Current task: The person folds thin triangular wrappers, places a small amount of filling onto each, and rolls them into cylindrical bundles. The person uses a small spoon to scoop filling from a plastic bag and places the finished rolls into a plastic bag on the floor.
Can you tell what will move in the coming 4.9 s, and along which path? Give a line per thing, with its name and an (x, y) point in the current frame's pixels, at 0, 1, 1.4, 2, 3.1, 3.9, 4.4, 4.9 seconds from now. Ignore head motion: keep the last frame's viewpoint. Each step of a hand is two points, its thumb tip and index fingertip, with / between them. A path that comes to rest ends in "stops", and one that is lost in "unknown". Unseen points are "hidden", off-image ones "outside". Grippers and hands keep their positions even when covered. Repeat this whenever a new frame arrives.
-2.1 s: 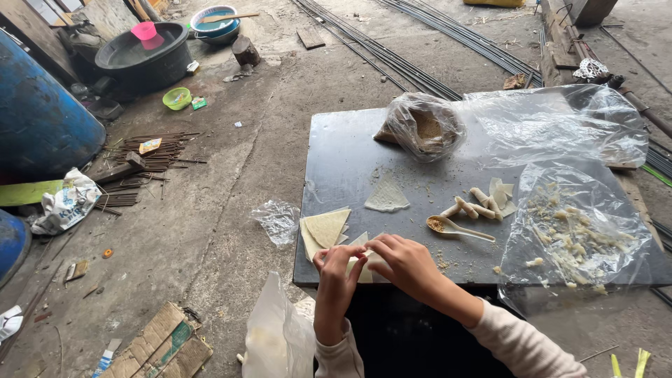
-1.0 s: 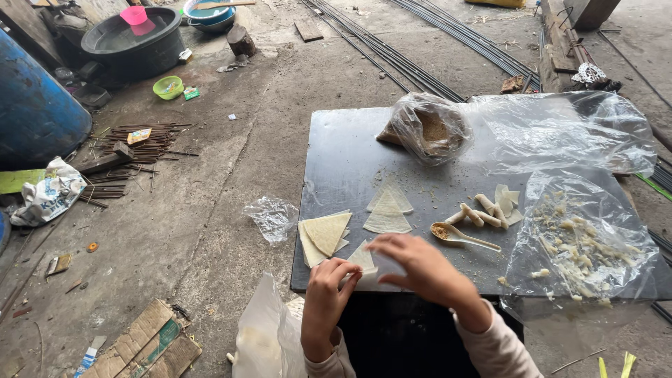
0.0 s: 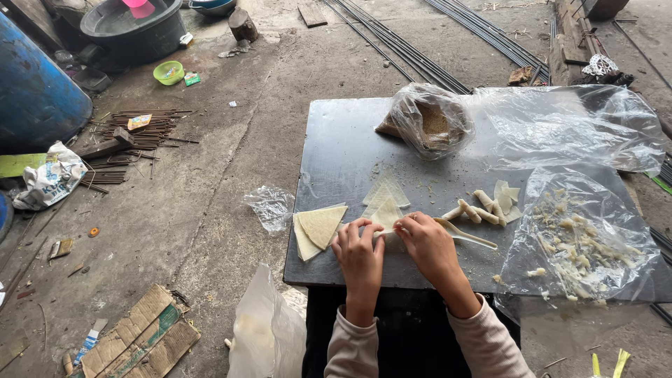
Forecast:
thin triangular wrapper: (320, 224) (314, 224) (337, 244) (336, 248) (354, 235) (377, 254) (398, 265) (398, 265)
stack of triangular wrappers: (318, 228) (313, 228) (331, 246) (332, 250) (342, 256) (334, 261) (336, 259) (333, 253)
left hand: (385, 238)/(380, 229) (320, 246)/(313, 242) (351, 262)/(345, 261) (324, 260)/(320, 256) (337, 258)/(327, 244) (335, 279)/(321, 254) (337, 280)/(325, 254) (378, 277)/(377, 268)
right hand: (397, 229)/(398, 224) (392, 246)/(391, 234) (366, 268)/(361, 250) (345, 282)/(340, 260) (363, 244)/(369, 231) (385, 262)/(379, 247) (413, 270)/(414, 246) (497, 206)/(493, 195)

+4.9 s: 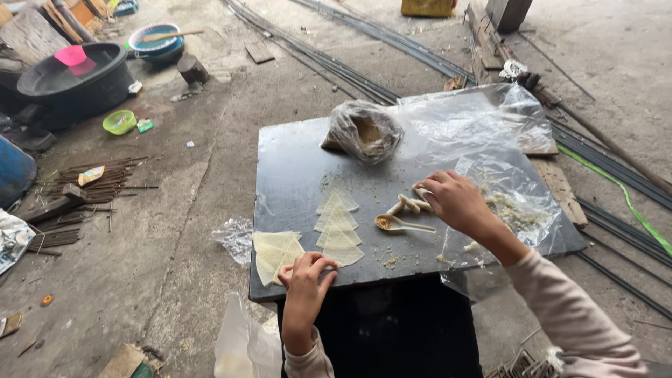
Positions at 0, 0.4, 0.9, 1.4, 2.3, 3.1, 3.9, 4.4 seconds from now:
left hand: (336, 275)/(334, 267) (325, 271)/(323, 263) (475, 226)/(475, 213) (471, 222)/(469, 205) (339, 269)/(338, 255) (345, 252)/(324, 222) stops
right hand: (428, 197)/(425, 188) (448, 187)/(430, 177) (532, 238)/(505, 221) (527, 243)/(509, 240) (379, 229)/(351, 229) (370, 226)/(344, 229) (371, 237)/(336, 223) (375, 218)/(342, 216)

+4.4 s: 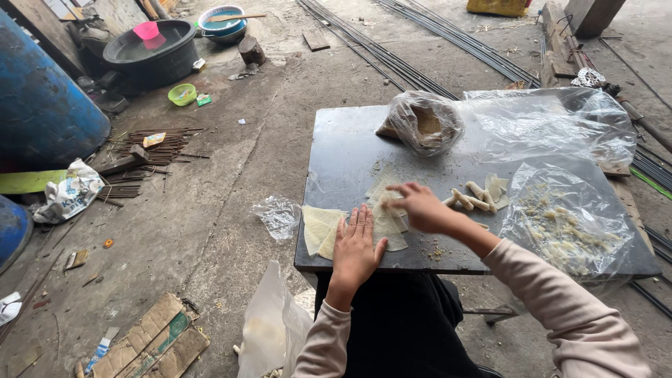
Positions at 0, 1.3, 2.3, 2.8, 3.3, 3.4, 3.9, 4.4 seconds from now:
small white plastic spoon: (480, 225) (480, 225) (437, 218) (433, 213) (442, 132) (428, 134) (426, 126) (401, 214)
right hand: (416, 212)/(383, 206) (409, 185)/(378, 169) (454, 232)/(458, 216) (445, 225)/(447, 217) (451, 143)/(455, 141) (437, 142)/(438, 140) (440, 133)/(443, 137) (418, 226)/(421, 223)

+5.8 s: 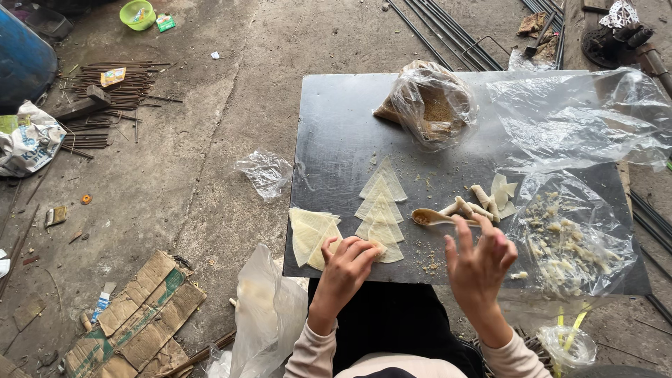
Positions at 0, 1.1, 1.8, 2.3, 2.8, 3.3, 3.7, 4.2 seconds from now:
thin triangular wrapper: (386, 252) (380, 243) (382, 238) (382, 234) (382, 228) (382, 222) (382, 218) (381, 209)
left hand: (372, 262)/(378, 249) (376, 247)/(376, 238) (375, 242)/(376, 236) (377, 238)/(376, 231) (377, 230)/(374, 224) (378, 225)/(377, 220) (379, 221)/(377, 214) (375, 221)/(377, 207)
right hand: (445, 240)/(455, 222) (383, 244)/(384, 239) (385, 246)/(383, 236) (387, 241)/(384, 227) (383, 235)/(384, 224) (386, 228)/(383, 217) (388, 226)/(386, 215) (386, 223)/(385, 201)

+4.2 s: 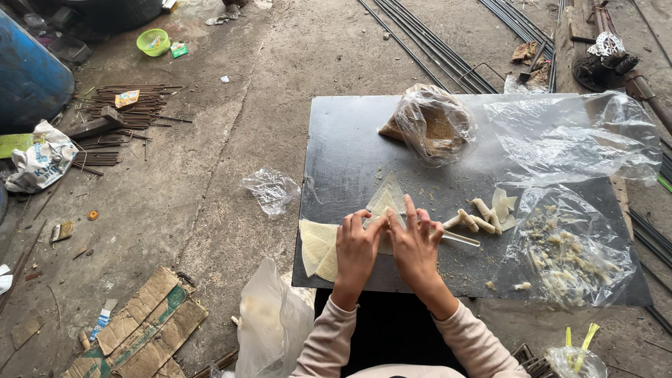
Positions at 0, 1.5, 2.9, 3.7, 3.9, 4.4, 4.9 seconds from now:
small white plastic spoon: (448, 235) (460, 215) (458, 177) (402, 262) stops
thin triangular wrapper: (388, 231) (388, 231) (394, 243) (388, 256) stops
left hand: (380, 231)/(382, 217) (378, 248)/(376, 243) (383, 243)/(381, 241) (377, 278)/(377, 273) stops
right hand: (390, 233)/(389, 212) (488, 227)/(485, 226) (480, 192)/(487, 188) (425, 272)/(421, 257) stops

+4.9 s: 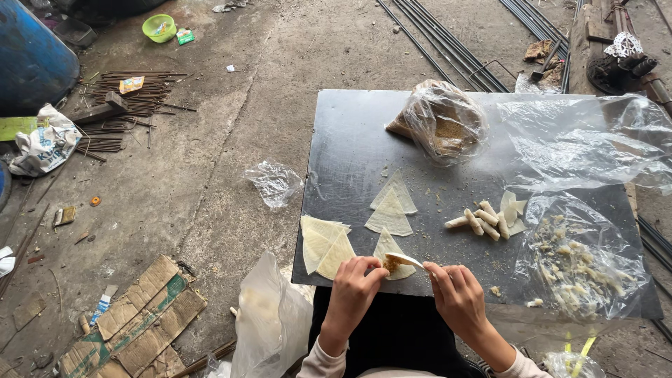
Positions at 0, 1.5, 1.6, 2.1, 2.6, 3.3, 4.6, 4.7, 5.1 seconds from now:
small white plastic spoon: (406, 260) (443, 239) stops
thin triangular wrapper: (392, 257) (388, 257) (389, 257) (388, 256) (385, 249) (385, 249) (386, 246) stops
left hand: (380, 279)/(384, 272) (384, 280)/(385, 270) (384, 279)/(385, 269) (383, 280)/(386, 271) (381, 257)/(379, 251) (381, 258)/(381, 252) (383, 254)/(382, 247) stops
right hand: (431, 274)/(428, 261) (398, 283)/(399, 264) (397, 285)/(398, 266) (397, 285)/(394, 268) (393, 257)/(391, 251) (391, 260)/(388, 251) (392, 257)/(391, 244) (392, 253)/(391, 242) (391, 251)/(391, 241)

